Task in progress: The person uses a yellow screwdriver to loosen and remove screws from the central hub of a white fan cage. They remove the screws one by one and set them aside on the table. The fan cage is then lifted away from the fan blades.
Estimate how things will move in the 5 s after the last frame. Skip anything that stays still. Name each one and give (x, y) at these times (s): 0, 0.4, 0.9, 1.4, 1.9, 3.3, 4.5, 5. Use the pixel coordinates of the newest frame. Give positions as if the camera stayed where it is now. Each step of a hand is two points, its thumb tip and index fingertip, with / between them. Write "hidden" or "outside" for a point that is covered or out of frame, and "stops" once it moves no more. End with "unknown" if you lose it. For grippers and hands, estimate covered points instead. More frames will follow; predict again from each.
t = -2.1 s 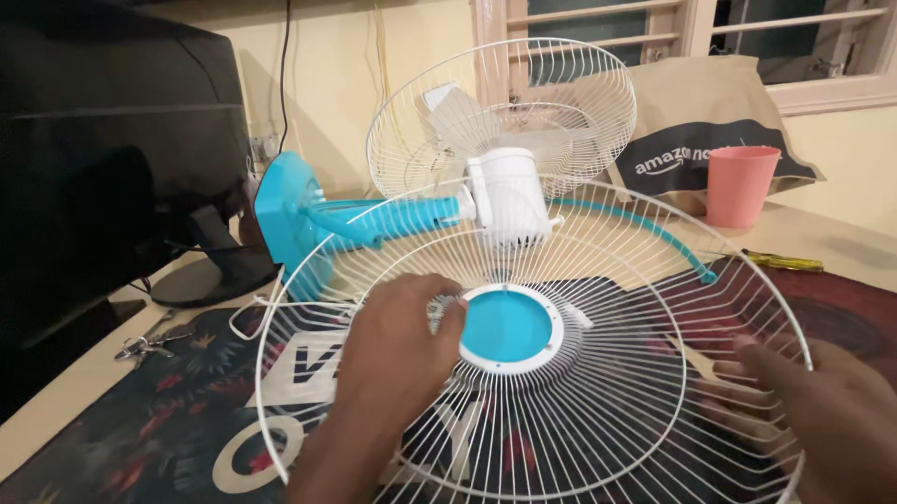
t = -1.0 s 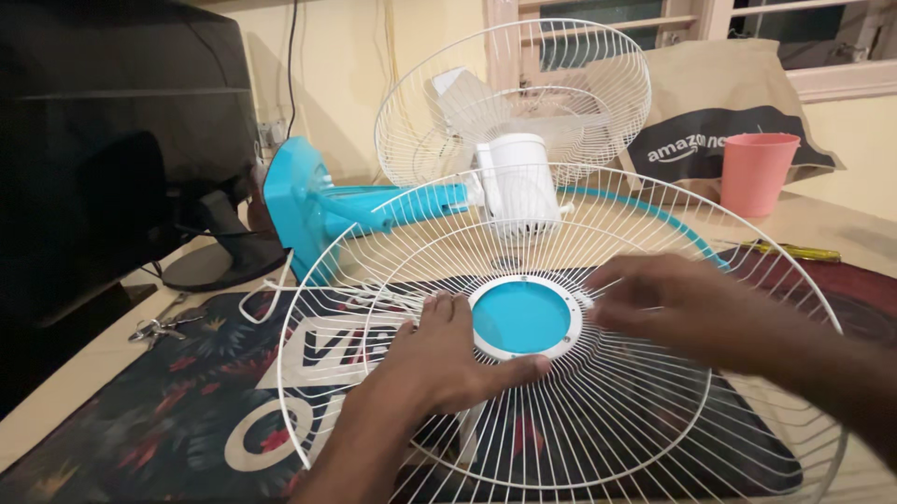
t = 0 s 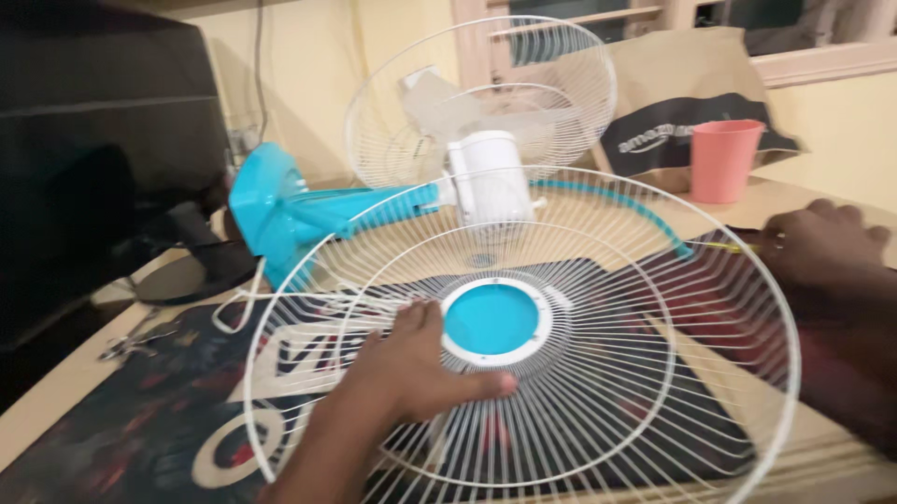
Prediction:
yellow screwdriver: (748, 249) (786, 235) (853, 182) (733, 183) (532, 261) (477, 257) (443, 257) (434, 261)
left hand: (508, 388)/(423, 306) (495, 383)/(419, 310) (495, 381)/(420, 311) (508, 392)/(421, 308) (515, 391)/(415, 312) (509, 376)/(401, 321) stops
right hand: (757, 247)/(771, 243) (766, 248)/(771, 248) (744, 211)/(751, 206) (651, 192)/(657, 172) (546, 255)/(539, 241) (490, 239)/(491, 211) (464, 253)/(462, 220) (454, 258)/(449, 219)

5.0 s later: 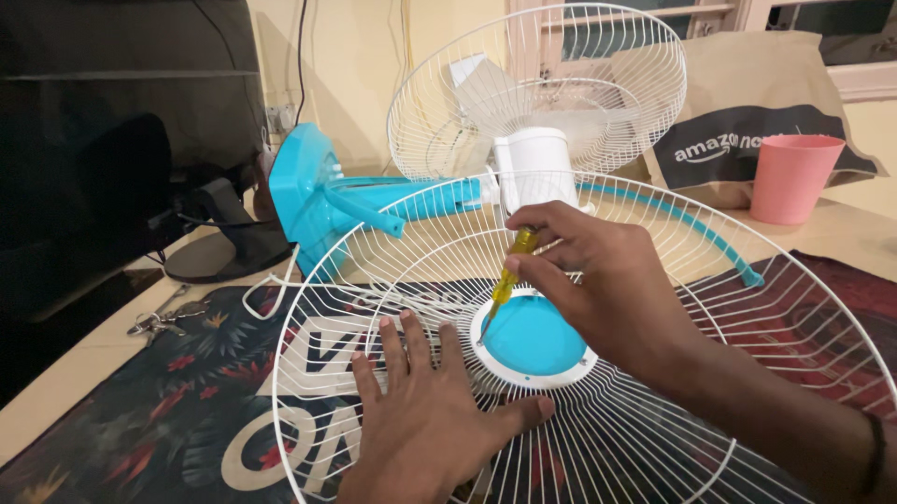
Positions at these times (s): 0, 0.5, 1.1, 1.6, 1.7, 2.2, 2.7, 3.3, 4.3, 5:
yellow screwdriver: (509, 279) (486, 276) (491, 282) (491, 288) (492, 288) (497, 280) (495, 279) (497, 281) (498, 277) (504, 282)
left hand: (555, 406)/(438, 332) (554, 400)/(438, 332) (557, 403)/(441, 332) (560, 406)/(442, 331) (560, 409)/(442, 332) (562, 407)/(445, 333) (557, 408)/(441, 331) (542, 414)/(454, 347) (543, 407)/(451, 343) (541, 411)/(451, 339)
right hand: (513, 268)/(510, 224) (489, 264)/(467, 219) (472, 252)/(473, 248) (474, 263)/(485, 248) (479, 260)/(483, 248) (502, 256)/(466, 233) (490, 260)/(475, 234) (496, 252)/(489, 233) (503, 244)/(480, 229) (496, 253)/(502, 225)

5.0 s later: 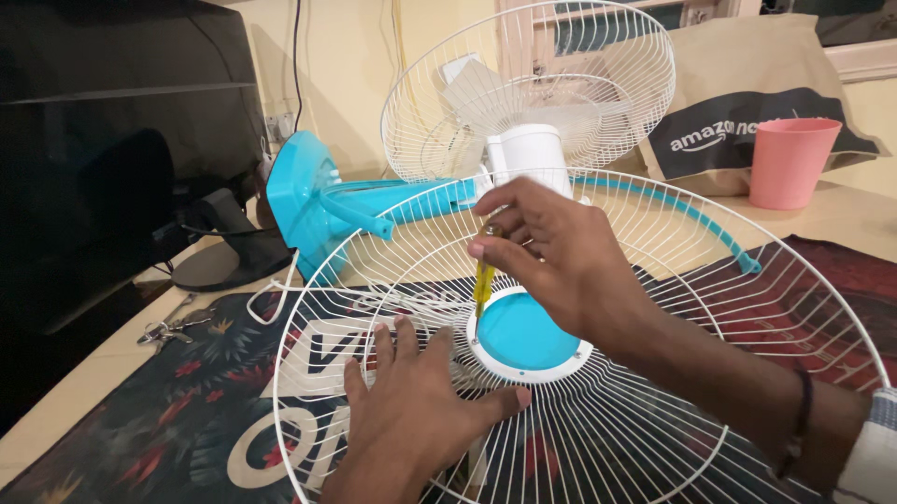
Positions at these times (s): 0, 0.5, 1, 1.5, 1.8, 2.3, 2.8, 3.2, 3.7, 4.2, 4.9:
right hand: (475, 251)/(482, 223) (474, 252)/(460, 235) (466, 251)/(449, 242) (476, 242)/(486, 215) (472, 252)/(462, 239) (486, 246)/(466, 223) (473, 249)/(476, 223) (477, 249)/(458, 229) (476, 248)/(467, 221) (485, 261)/(464, 228) (505, 234)/(488, 205)

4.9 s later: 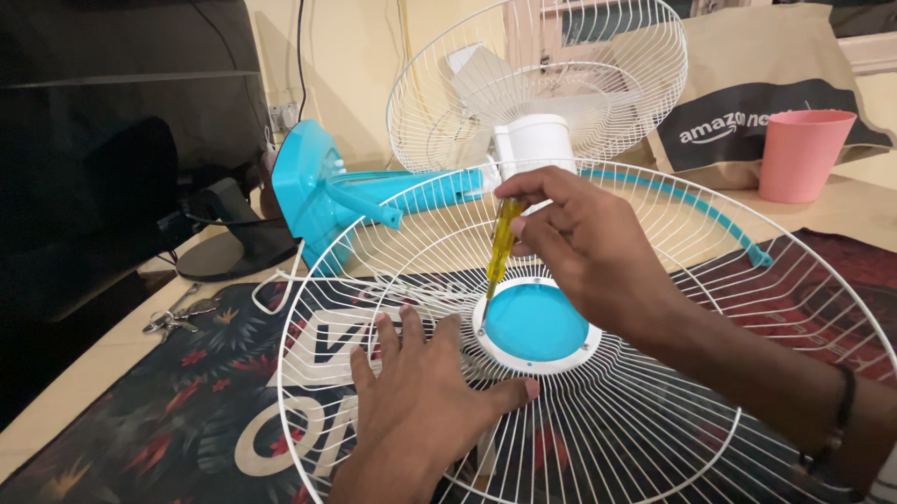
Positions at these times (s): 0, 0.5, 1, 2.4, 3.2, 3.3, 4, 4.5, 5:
yellow screwdriver: (499, 258) (497, 261) (490, 272) (492, 275) (480, 277) (480, 278) (482, 280) (484, 280) (475, 285)
small metal screw: (481, 330) (481, 333) (482, 333) (481, 333) (472, 342) stops
left hand: (537, 396)/(449, 329) (537, 397)/(449, 333) (538, 395)/(450, 328) (476, 356)/(413, 312) (439, 343)/(413, 315) (453, 352)/(423, 321) (472, 381)/(444, 338) (446, 359)/(425, 321) (437, 350)/(421, 315)
right hand: (520, 227)/(503, 197) (511, 237)/(490, 206) (488, 252)/(478, 230) (486, 254)/(477, 238) (476, 252)/(469, 230) (475, 255)/(466, 228) (480, 254)/(461, 231) (489, 247)/(470, 228) (464, 270)/(454, 253)

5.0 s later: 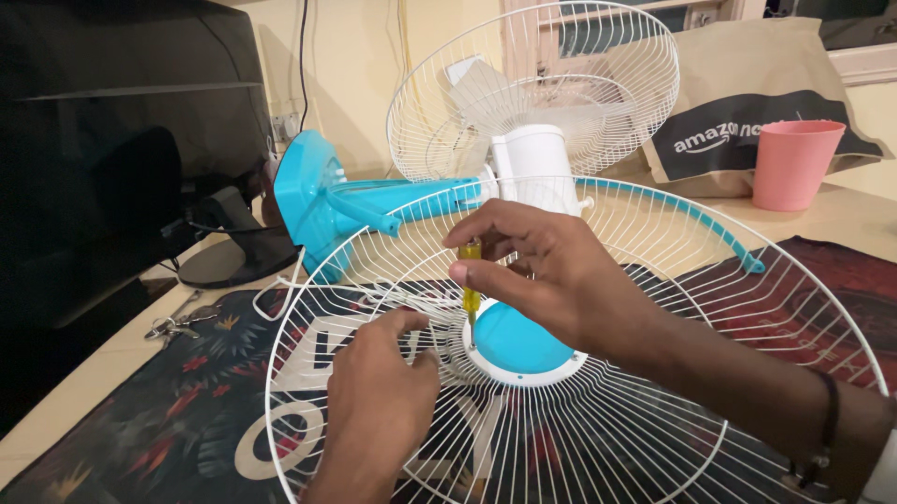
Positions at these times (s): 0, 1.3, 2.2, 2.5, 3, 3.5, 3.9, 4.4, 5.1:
yellow screwdriver: (471, 287) (484, 278) (550, 226) (599, 203) (680, 251) (626, 310) (629, 327) stops
left hand: (435, 352)/(419, 318) (439, 350)/(423, 319) (461, 342)/(464, 326) (467, 350)/(468, 338) (466, 355)/(465, 346) (460, 360)/(462, 347) (469, 387)/(434, 348) (458, 410)/(419, 382) (458, 414)/(419, 383)
right hand: (460, 273)/(451, 257) (495, 258)/(474, 226) (577, 173)/(584, 169) (658, 166)/(666, 171) (740, 252)/(750, 251) (645, 314)/(655, 306) (577, 310)/(596, 291) (449, 360)/(499, 352) (473, 353)/(474, 351)

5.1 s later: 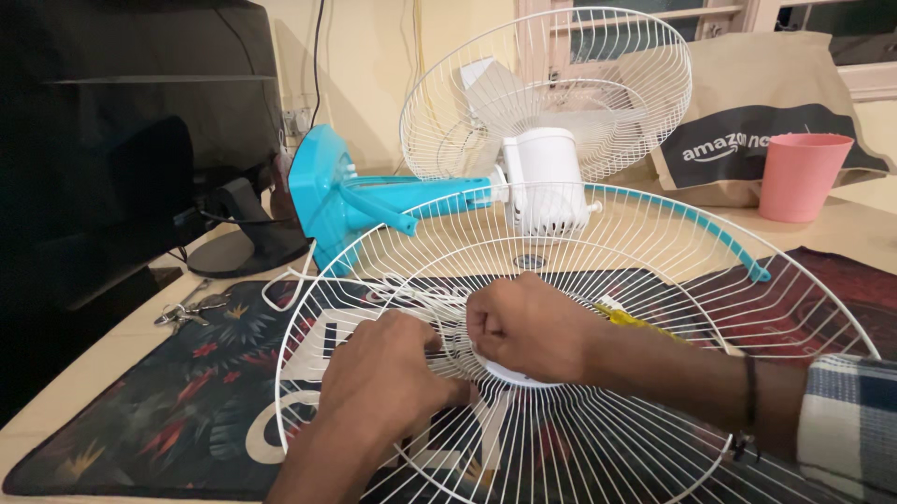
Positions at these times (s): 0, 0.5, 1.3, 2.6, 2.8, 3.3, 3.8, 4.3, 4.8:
white wire fan cage with blue hub: (533, 339) (535, 339) (549, 328) (550, 329) (550, 329) (548, 330) (543, 333) (539, 345) (537, 348)
small metal screw: hidden (515, 296) (738, 263) (833, 354) (842, 357) hidden hidden hidden hidden
left hand: (471, 401)/(432, 370) (472, 396)/(435, 355) (594, 371)/(546, 326) (629, 398)/(575, 344) (623, 397)/(573, 346) (620, 397)/(568, 346) (586, 382)/(534, 322) (496, 403)/(457, 332) (489, 412)/(452, 351)
right hand: (487, 344)/(487, 343) (530, 305)/(518, 302) (753, 265)/(747, 264) (843, 351)/(856, 341) (847, 355)/(862, 347) (852, 309)/(861, 308) (705, 239)/(705, 242) (567, 313)/(558, 294) (600, 280)/(598, 261)

